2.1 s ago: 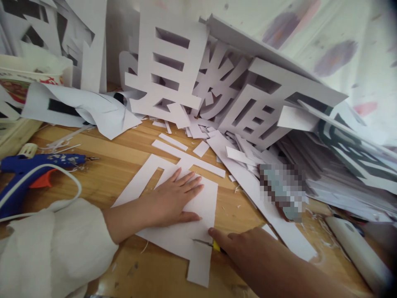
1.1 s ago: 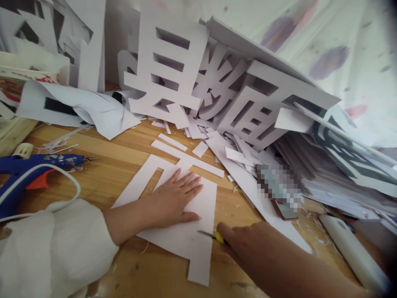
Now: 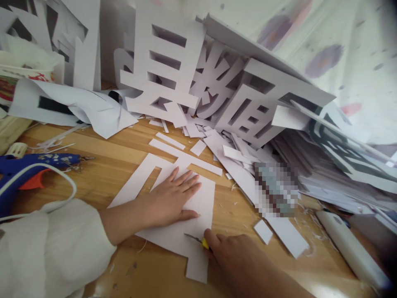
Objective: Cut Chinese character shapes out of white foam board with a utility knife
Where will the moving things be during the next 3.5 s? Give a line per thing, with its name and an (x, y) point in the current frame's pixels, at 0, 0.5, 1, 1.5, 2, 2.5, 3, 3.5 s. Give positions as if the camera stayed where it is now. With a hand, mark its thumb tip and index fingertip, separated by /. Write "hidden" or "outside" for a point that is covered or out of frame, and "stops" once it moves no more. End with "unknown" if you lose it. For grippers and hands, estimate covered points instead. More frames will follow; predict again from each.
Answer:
white foam board character: (175, 226) (175, 226) (176, 225) (174, 213) (171, 205) (170, 199) stops
yellow and black utility knife: (207, 244) (204, 244) (211, 246) (237, 202) (258, 219) stops
right hand: (224, 259)/(209, 253) (224, 258)/(210, 251) (234, 263)/(224, 260) (235, 205)/(235, 197) (202, 195)/(207, 175) (197, 177)/(203, 165) (199, 178)/(204, 168) (200, 176)/(206, 167)

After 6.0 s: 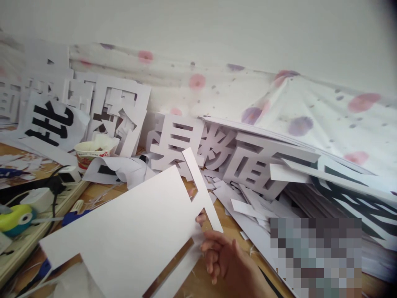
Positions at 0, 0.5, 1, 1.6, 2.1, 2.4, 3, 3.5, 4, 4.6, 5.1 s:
white foam board character: (133, 236) (181, 251) (181, 278) (192, 279) (188, 285) (188, 283) (187, 282) hidden hidden hidden (189, 285)
yellow and black utility knife: (279, 297) (279, 297) (279, 297) (262, 278) (226, 264) (216, 256) (213, 253) (212, 251) (234, 278) outside hidden
right hand: (232, 238)/(208, 234) (221, 232)/(217, 219) (215, 240)/(203, 230) (262, 284)/(262, 262) (234, 266)/(224, 246) (223, 266)/(209, 240) (227, 264)/(205, 239) (228, 261)/(204, 237) outside/(224, 260) outside/(239, 279) unknown

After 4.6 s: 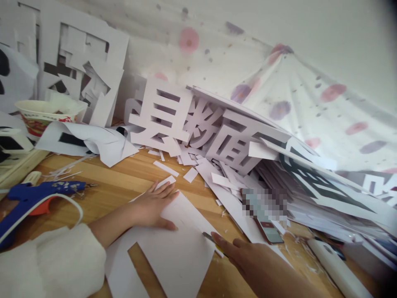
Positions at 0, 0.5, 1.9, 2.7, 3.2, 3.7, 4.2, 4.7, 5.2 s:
white foam board character: hidden (167, 244) (165, 245) hidden hidden (167, 245) (167, 233) (168, 232) (168, 239)
yellow and black utility knife: (219, 247) hidden (198, 238) (215, 258) (217, 262) (227, 226) (241, 224) stops

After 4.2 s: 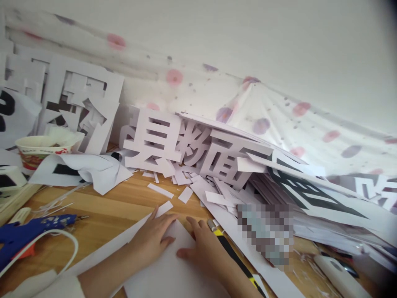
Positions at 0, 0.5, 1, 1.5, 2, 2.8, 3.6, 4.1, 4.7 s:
white foam board character: (163, 267) (162, 265) (163, 274) (164, 275) (165, 279) (165, 280) (169, 268) stops
cut-out white foam strip: hidden hidden (194, 265) (196, 266) (196, 270) (190, 254) hidden hidden (206, 220)
left hand: (171, 237)/(181, 218) (168, 221)/(179, 207) (172, 242)/(179, 210) (173, 242)/(179, 211) (174, 243)/(180, 210) (173, 240)/(183, 210) (173, 224)/(180, 204) (172, 218)/(179, 205) (176, 221)/(177, 203)
right hand: (182, 255)/(187, 220) (186, 253)/(191, 238) (187, 252)/(191, 237) (188, 254)/(192, 237) (190, 261)/(194, 237) (186, 253)/(194, 237) unknown

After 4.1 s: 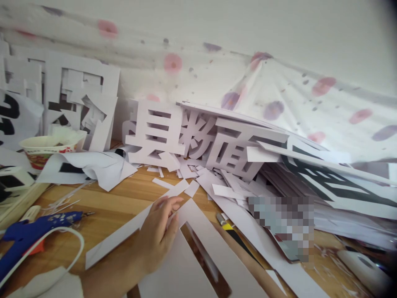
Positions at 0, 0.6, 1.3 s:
white foam board character: (174, 269) (173, 266) (170, 261)
cut-out white foam strip: hidden (213, 214) (228, 206)
left hand: (176, 214)/(183, 200) (180, 216)/(181, 198) (174, 204)/(178, 196)

